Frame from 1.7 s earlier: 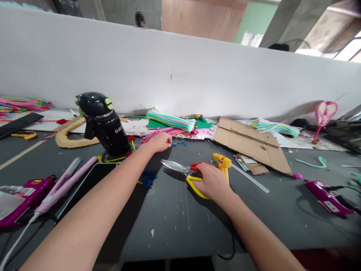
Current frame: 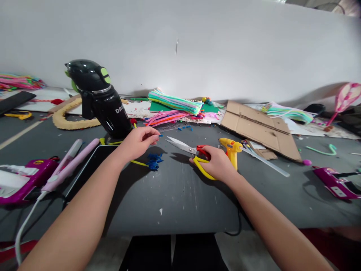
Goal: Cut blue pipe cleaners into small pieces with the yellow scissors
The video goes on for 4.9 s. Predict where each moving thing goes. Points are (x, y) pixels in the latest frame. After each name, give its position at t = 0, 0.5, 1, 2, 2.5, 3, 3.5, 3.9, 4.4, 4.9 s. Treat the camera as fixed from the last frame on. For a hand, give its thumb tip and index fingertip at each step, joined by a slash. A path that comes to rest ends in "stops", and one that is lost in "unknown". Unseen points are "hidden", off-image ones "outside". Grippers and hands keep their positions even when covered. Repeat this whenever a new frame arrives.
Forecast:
right hand: (195, 160)/(200, 158) (198, 161)/(202, 163) (192, 161)/(204, 162) stops

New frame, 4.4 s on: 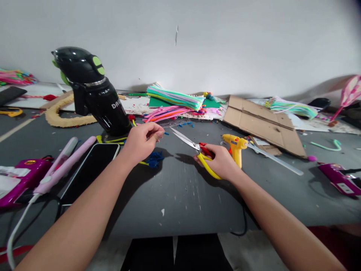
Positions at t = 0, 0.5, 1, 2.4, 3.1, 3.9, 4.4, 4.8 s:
left hand: (163, 133)/(163, 135) (165, 135)/(163, 139) (165, 136)/(164, 140) stops
right hand: (197, 158)/(210, 159) (201, 158)/(208, 158) stops

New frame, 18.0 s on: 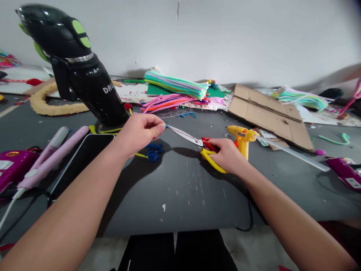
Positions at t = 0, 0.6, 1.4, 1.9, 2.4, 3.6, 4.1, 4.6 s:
yellow and red handled scissors: (201, 144) (201, 144) (201, 144) (201, 144) (201, 144) (210, 130) stops
short blue pipe cleaner piece: (168, 126) (167, 126) (168, 126) (168, 126) (168, 126) (195, 143) (196, 144) (197, 145)
left hand: (168, 127)/(165, 131) (168, 127)/(165, 131) (168, 127)/(165, 131) (168, 127)/(165, 131) (168, 127)/(165, 130) (195, 141)/(190, 149) (196, 147)/(197, 136) (196, 150)/(196, 151)
right hand: (205, 153)/(215, 154) (206, 154)/(215, 155) (204, 153)/(214, 155) (204, 153)/(214, 156) (204, 154)/(215, 156) (197, 142)/(203, 150) (199, 145)/(201, 150) (200, 148)/(202, 152)

